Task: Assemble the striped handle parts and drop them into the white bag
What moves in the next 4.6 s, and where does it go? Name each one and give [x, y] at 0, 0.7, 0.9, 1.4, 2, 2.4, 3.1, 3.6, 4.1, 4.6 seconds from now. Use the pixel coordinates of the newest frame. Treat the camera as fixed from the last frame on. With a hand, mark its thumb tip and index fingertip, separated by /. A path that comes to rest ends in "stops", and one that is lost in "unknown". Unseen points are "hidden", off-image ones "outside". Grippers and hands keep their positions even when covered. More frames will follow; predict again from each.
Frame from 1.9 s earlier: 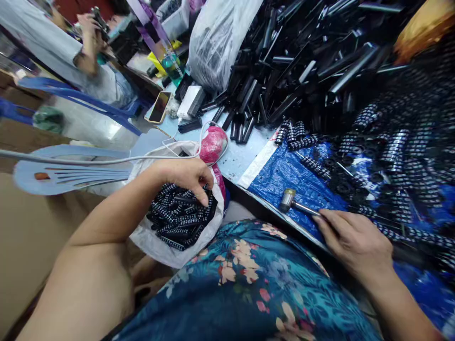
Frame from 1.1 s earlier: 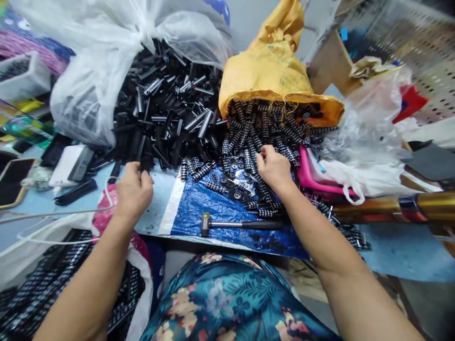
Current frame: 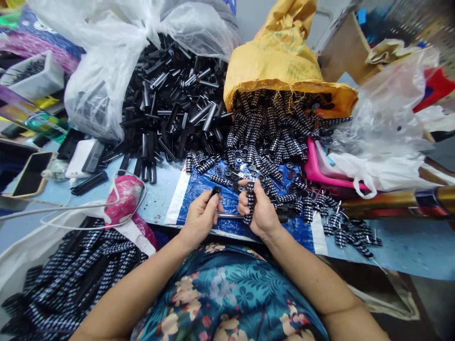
small hammer with black grip: [238, 217] [238, 217] [238, 217] [231, 217] [209, 218] [223, 214] [241, 210] stops
black plastic handle sleeve: [214, 194] [222, 196] [220, 209] [196, 197] [195, 202] [164, 235] hidden hidden hidden hidden
striped brush piece: [250, 201] [226, 216] [225, 214] hidden hidden hidden hidden hidden hidden hidden
black plastic handle sleeve: hidden hidden hidden hidden hidden hidden hidden [160, 189] [205, 196] [217, 197]
striped brush piece: hidden hidden hidden hidden hidden hidden hidden [259, 140] [250, 193] [227, 194]
left hand: [222, 196]/[223, 201] [221, 194]/[227, 204] [226, 200]/[229, 201] [205, 202]/[203, 197] [201, 209]/[193, 203] [161, 247]/[158, 237] [151, 172]/[149, 177] [155, 179]/[158, 182] [211, 192]/[207, 190] [235, 203]/[228, 202]
right hand: [256, 178]/[241, 183] [220, 233]/[233, 198] [220, 231]/[232, 199] [232, 221]/[229, 210] [217, 220]/[211, 213] [233, 217]/[230, 212] [260, 141]/[262, 142] [263, 148]/[267, 145] [261, 168]/[246, 176] [227, 209]/[236, 172]

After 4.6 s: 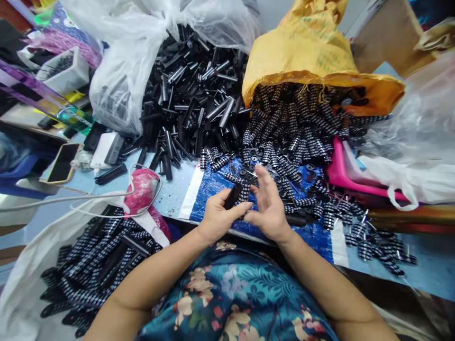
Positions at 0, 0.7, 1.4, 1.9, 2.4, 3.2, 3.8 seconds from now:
small hammer with black grip: [293, 220] [293, 220] [243, 198] [215, 223] [262, 218] [254, 217] [254, 217]
black plastic handle sleeve: [232, 196] [230, 212] [209, 196] [208, 197] hidden hidden hidden
striped brush piece: [245, 194] [236, 213] hidden hidden hidden hidden hidden
striped brush piece: hidden hidden hidden hidden hidden [233, 213] [226, 206]
left hand: [251, 203]/[244, 202] [237, 199]/[240, 201] [214, 203]/[208, 199] [214, 202]/[206, 197] [168, 230]/[176, 218] [246, 204]/[248, 204] [236, 191]/[239, 195]
right hand: [246, 210]/[254, 172] [226, 235]/[246, 200] [251, 207]/[243, 201] [224, 225]/[219, 220] [272, 198]/[271, 192] [263, 192]/[258, 188] [256, 181]/[251, 178]

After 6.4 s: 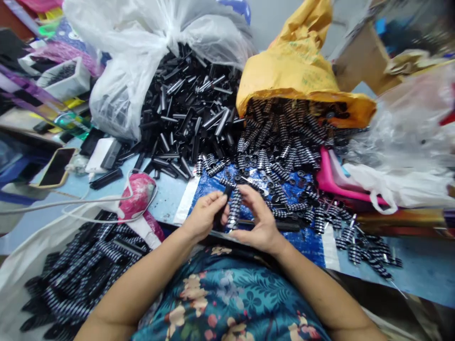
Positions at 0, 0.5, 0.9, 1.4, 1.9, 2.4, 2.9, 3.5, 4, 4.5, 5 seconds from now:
small hammer with black grip: [250, 223] [250, 223] [250, 223] [250, 223] [242, 207] [212, 227] [246, 216] [285, 221] stops
striped brush piece: [234, 208] [200, 173] [216, 222] [223, 224] hidden hidden hidden hidden hidden hidden hidden
black plastic handle sleeve: [222, 207] [192, 220] [210, 210] [217, 223] [208, 205] [208, 204] hidden hidden hidden hidden hidden
striped brush piece: hidden hidden hidden hidden hidden hidden hidden hidden [227, 210] [216, 206] [227, 215]
left hand: [227, 192]/[223, 200] [197, 209]/[192, 219] [212, 201]/[214, 207] [227, 216]/[227, 210] [212, 213]/[208, 207] [215, 212]/[205, 205] [147, 254]/[157, 238] [213, 208]/[209, 216] [229, 194]/[231, 193] [222, 190]/[226, 192] [234, 202]/[236, 207]
right hand: [232, 229]/[244, 188] [205, 183]/[204, 170] [215, 238]/[221, 207] [222, 238]/[229, 207] [251, 218]/[246, 212] [228, 232]/[219, 221] [249, 212]/[249, 206] [258, 167]/[259, 146] [224, 229]/[223, 210] [255, 165]/[252, 165] [246, 192]/[245, 193]

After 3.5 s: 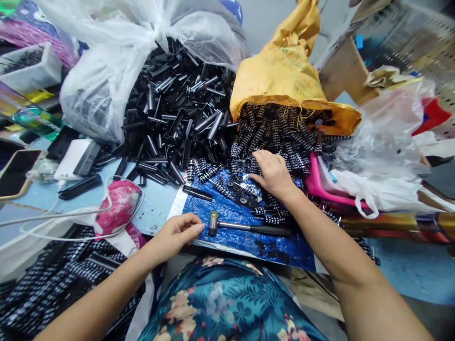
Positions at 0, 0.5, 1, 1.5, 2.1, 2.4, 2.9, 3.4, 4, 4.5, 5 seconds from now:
small hammer with black grip: [250, 228] [250, 228] [250, 228] [250, 228] [250, 228] [250, 228] [250, 228] [250, 228] [250, 228] [236, 227] [225, 223]
black plastic handle sleeve: [198, 193] [198, 193] [198, 193] [198, 193] [198, 193] [198, 193] [202, 197] [221, 210] [223, 227] [196, 209] [202, 208]
striped brush piece: hidden [222, 224] [209, 219] [222, 228] [228, 229] [222, 237] [224, 235] [226, 229] [231, 235] hidden hidden
small black round end cap: hidden hidden hidden [237, 205] [236, 217] hidden hidden hidden hidden hidden hidden
left hand: [206, 222]/[202, 229] [224, 207]/[225, 203] [217, 202]/[219, 202] [230, 215]/[231, 218] [234, 224]/[231, 227] [230, 219]/[230, 220] [202, 196]/[199, 201] [229, 210]/[227, 212] [233, 229]/[228, 222] [202, 215]/[199, 210] [204, 221]/[193, 213]
right hand: [251, 175]/[253, 154] [219, 245]/[218, 225] [248, 172]/[245, 172] [242, 204]/[239, 204] [239, 219]/[239, 215] [214, 253]/[226, 214] [221, 253]/[232, 213] [215, 248]/[234, 217] [221, 256]/[237, 221] [242, 231]/[239, 224] [225, 229]/[220, 222]

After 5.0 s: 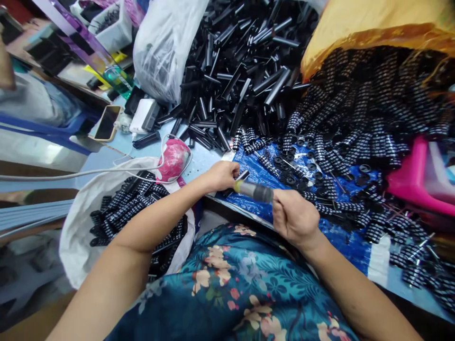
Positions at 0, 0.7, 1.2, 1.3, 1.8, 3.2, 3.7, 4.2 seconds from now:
small hammer with black grip: [267, 194] [276, 202] [290, 208] [290, 208] [290, 208] [290, 208] [276, 202] [262, 189]
black plastic handle sleeve: hidden hidden hidden [233, 123] [235, 143] [263, 193] [233, 176] [238, 177]
striped brush piece: hidden hidden [289, 120] [295, 119] [338, 164] [270, 196] hidden hidden
left hand: [242, 191]/[232, 181] [210, 197]/[210, 190] [232, 129]/[223, 134] [233, 129]/[227, 132] [240, 141]/[237, 137] [276, 184]/[271, 184] [241, 182]/[239, 177] [241, 189]/[232, 182]
right hand: [269, 199]/[263, 192] [280, 198]/[280, 192] [285, 123]/[297, 116] [291, 123]/[300, 115] [378, 146]/[346, 154] [261, 212]/[287, 180] [282, 205]/[279, 198] [266, 201]/[258, 193]

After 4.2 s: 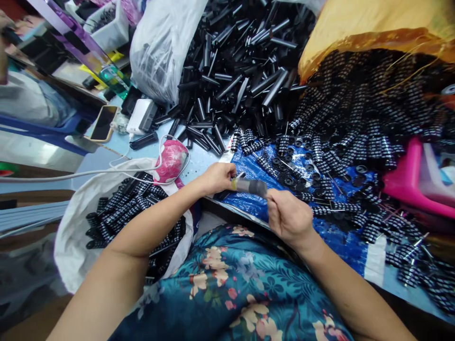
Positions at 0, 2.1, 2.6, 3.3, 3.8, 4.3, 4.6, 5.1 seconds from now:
small hammer with black grip: [262, 190] [291, 208] stops
striped brush piece: hidden hidden hidden [330, 186] [300, 186] [263, 186] [267, 189] [265, 194]
right hand: [266, 202]/[258, 194] [413, 268]/[435, 268] [401, 246]/[420, 238] [326, 189]/[333, 183] [294, 217]/[285, 215] [321, 176]/[314, 172] [300, 173]/[296, 165] [401, 207]/[400, 192]

